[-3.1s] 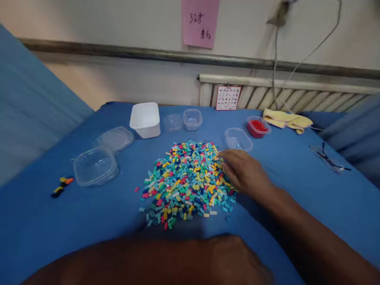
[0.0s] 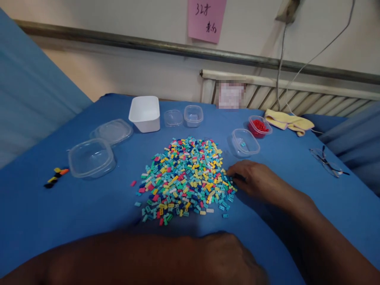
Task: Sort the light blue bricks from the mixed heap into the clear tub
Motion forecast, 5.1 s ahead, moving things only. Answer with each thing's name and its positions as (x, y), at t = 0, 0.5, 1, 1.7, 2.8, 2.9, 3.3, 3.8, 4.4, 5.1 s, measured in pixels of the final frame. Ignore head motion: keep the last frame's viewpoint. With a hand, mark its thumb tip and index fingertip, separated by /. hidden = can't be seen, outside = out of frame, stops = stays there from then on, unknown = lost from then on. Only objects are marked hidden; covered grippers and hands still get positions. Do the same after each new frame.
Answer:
right hand: (236, 179)/(227, 180) (235, 178)/(226, 177) (232, 182)/(228, 182) (242, 179)/(238, 179) (240, 201)/(242, 205) (241, 200)/(244, 205) (248, 153)/(248, 151) (230, 193)/(228, 194) (228, 189)/(222, 190) (230, 194)/(226, 193)

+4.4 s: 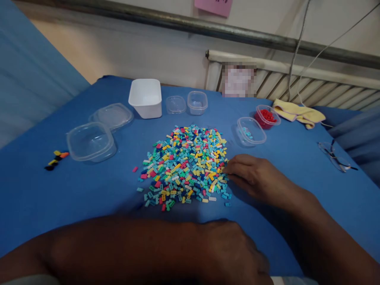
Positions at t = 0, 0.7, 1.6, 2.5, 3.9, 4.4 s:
right hand: (231, 179)/(224, 179) (232, 183)/(228, 182) (257, 133)/(256, 128) (238, 182)/(232, 183) (227, 192)/(224, 190) (230, 192)/(229, 195)

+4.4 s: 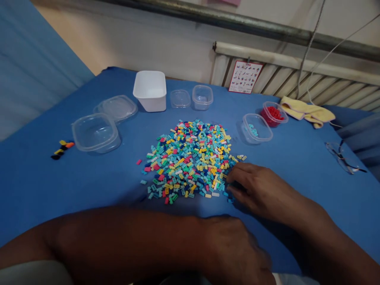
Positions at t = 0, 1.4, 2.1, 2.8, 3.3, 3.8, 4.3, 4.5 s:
light blue brick: hidden hidden (234, 168) (261, 128) hidden hidden hidden hidden
left hand: outside/(252, 284) outside/(254, 284) outside/(254, 284) (246, 283)/(247, 278) (264, 226)/(249, 217) (256, 282)/(251, 269) (260, 278)/(252, 267) (259, 280)/(252, 267)
right hand: (233, 188)/(232, 191) (227, 195)/(225, 202) (238, 173)/(232, 172) (264, 134)/(258, 130) (240, 154)/(237, 153) (230, 160)/(225, 157) (233, 159)/(228, 157) (235, 163)/(229, 159)

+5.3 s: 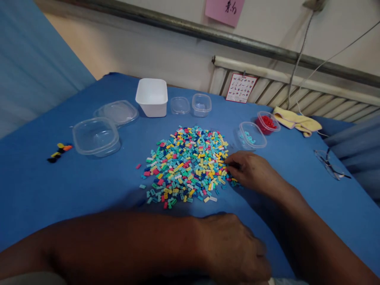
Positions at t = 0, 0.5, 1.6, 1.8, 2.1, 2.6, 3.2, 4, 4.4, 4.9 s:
left hand: outside/(253, 274) outside/(254, 274) outside/(251, 271) (249, 284)/(250, 273) (254, 283)/(255, 275) (254, 282)/(258, 276) (257, 274)/(249, 268) (254, 278)/(257, 273) (256, 280)/(254, 273) (258, 282)/(255, 274)
right hand: (230, 168)/(226, 167) (229, 165)/(222, 164) (257, 138)/(255, 131) (253, 140)/(248, 136) (223, 153)/(215, 146) (207, 152)/(210, 135) (231, 208)/(225, 175) (230, 150)/(227, 150) (228, 154)/(225, 153) (226, 156)/(222, 156)

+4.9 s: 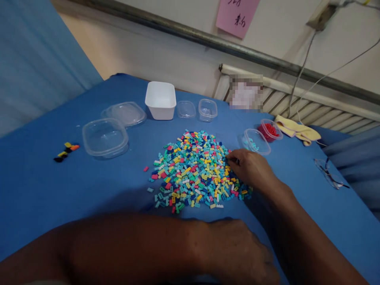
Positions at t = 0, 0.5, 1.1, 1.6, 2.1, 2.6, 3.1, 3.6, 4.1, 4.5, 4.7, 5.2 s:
left hand: outside/(263, 282) outside/(261, 281) outside/(258, 279) outside/(257, 279) outside/(257, 276) outside/(256, 275) outside/(259, 277) stops
right hand: (231, 161)/(227, 161) (249, 150)/(246, 147) (239, 172)/(233, 172) (235, 169)/(229, 170) (265, 144)/(264, 139) (264, 144)/(262, 138) (234, 154)/(228, 148) (229, 156)/(221, 150) (237, 162)/(229, 154) (239, 157)/(233, 153) (244, 157)/(237, 153) (240, 166)/(231, 162)

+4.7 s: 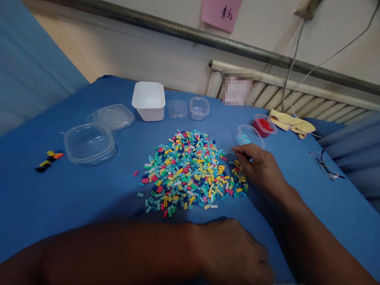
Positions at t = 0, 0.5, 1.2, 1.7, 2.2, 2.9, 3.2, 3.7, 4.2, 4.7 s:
right hand: (237, 155)/(231, 152) (234, 164)/(225, 161) (228, 170)/(222, 173) (249, 141)/(243, 139) (229, 156)/(220, 156) (227, 153)/(218, 152) (226, 157)/(217, 157) (227, 161)/(218, 160) (226, 158)/(222, 162) unknown

